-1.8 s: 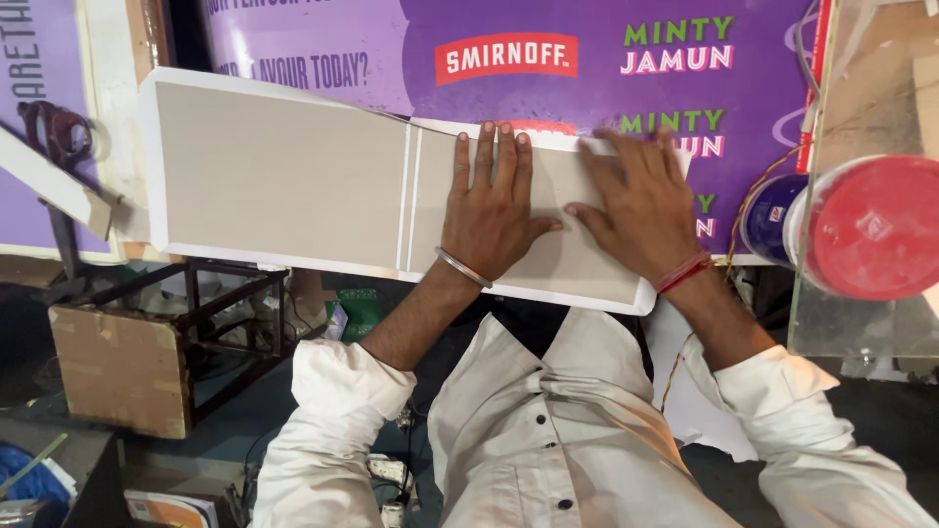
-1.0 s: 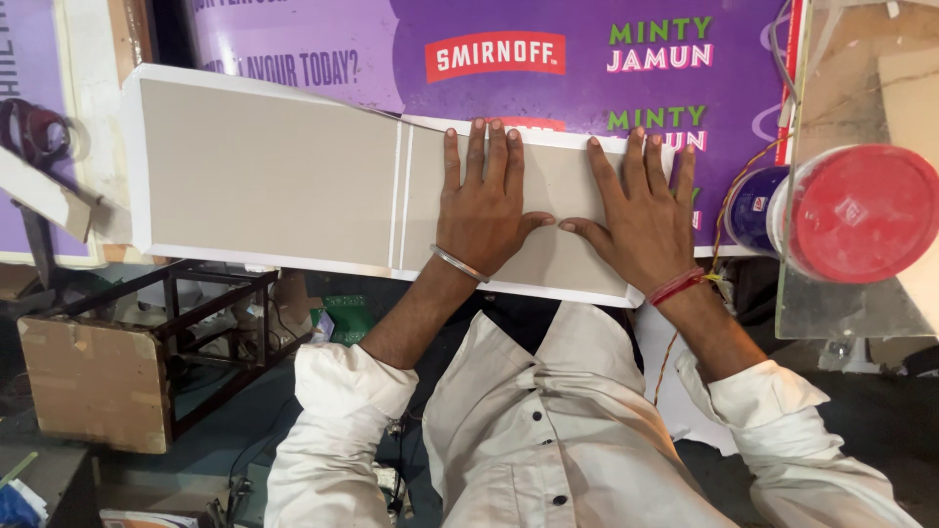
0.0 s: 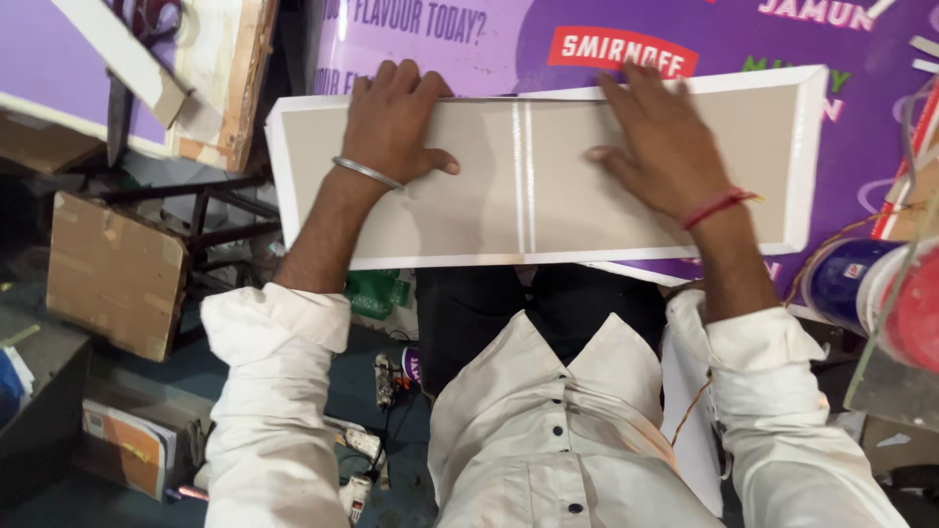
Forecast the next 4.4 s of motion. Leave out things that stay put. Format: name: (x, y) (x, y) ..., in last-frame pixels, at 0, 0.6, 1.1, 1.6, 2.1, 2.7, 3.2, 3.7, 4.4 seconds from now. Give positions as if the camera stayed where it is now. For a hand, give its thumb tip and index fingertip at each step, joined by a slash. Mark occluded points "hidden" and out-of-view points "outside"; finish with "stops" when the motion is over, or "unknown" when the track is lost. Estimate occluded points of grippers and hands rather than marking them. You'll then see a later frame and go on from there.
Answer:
white-edged grey cardboard book cover: (524, 179) (553, 164) (552, 163) (561, 167) (559, 172) (555, 171) (555, 169) (563, 165) (543, 214)
left hand: (458, 171)/(442, 97) (484, 162)/(460, 98) (433, 172)/(387, 109) (419, 163)/(368, 121) (466, 160)/(427, 112) (486, 159)/(439, 107) (611, 189)/(612, 143) (415, 272)/(429, 273) (475, 333)/(476, 314)
right hand: (595, 160)/(608, 78) (494, 173)/(494, 92) (497, 172)/(497, 96) (499, 171)/(498, 96) (499, 174)/(501, 101) (587, 125)/(628, 64) (614, 116)/(682, 49) (622, 125)/(678, 59) (529, 306)/(500, 261)

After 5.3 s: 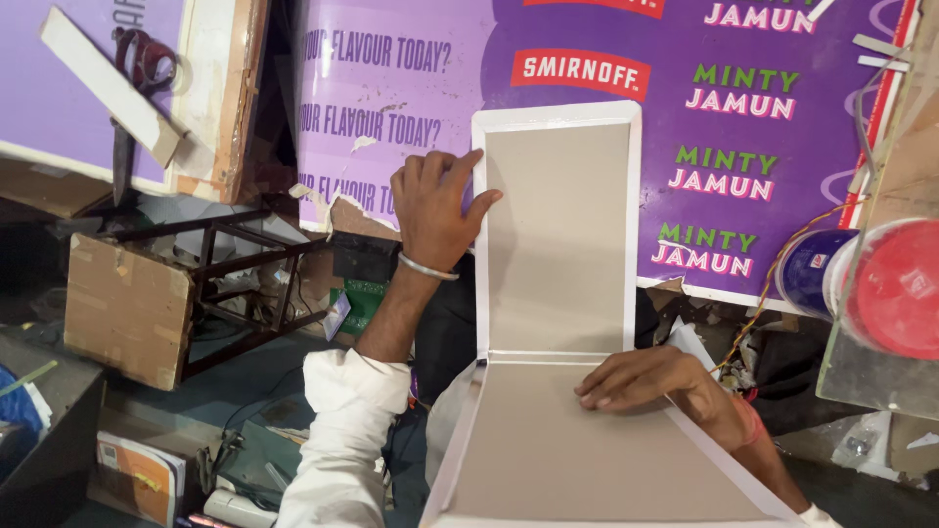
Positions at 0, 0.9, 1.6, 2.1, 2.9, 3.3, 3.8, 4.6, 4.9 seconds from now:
white-edged grey cardboard book cover: (555, 356) (555, 357) (555, 369) (534, 387) (543, 380) stops
left hand: (502, 194)/(476, 150) (503, 198)/(473, 130) (502, 209)/(474, 143) (503, 210)/(479, 150) (500, 194)/(492, 162) (511, 230)/(487, 172) (598, 220)/(566, 154) (604, 235)/(577, 162) (517, 235)/(458, 179)
right hand: (694, 409)/(604, 400) (608, 170)/(642, 124) (604, 184)/(639, 140) (609, 205)/(644, 168) (594, 207)/(618, 153) (595, 213)/(609, 174) (599, 232)/(612, 183) (613, 227)/(615, 185) (600, 230)/(614, 183)

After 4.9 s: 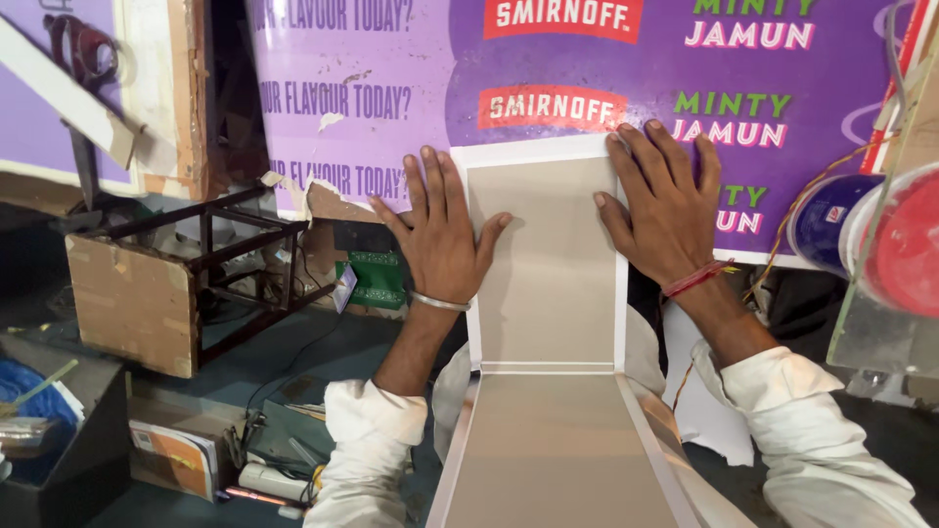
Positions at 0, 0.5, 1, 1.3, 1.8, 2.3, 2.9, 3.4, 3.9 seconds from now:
white-edged grey cardboard book cover: (547, 367) (547, 372) (542, 383) (541, 384) (570, 303) (581, 299) (457, 128) (454, 136) (510, 221)
left hand: (512, 209)/(444, 152) (478, 180)/(461, 165) (469, 174)/(471, 179) (474, 173)/(471, 151) (495, 189)/(490, 174) (509, 300)/(507, 266) (372, 198)/(361, 176) (389, 173)/(354, 138) (439, 263)/(445, 227)
right hand: (601, 197)/(615, 143) (596, 199)/(618, 142) (600, 196)/(623, 150) (600, 194)/(625, 157) (609, 195)/(628, 176) (644, 186)/(655, 180) (752, 227)/(742, 208) (510, 400)/(504, 356) (569, 281)/(596, 243)

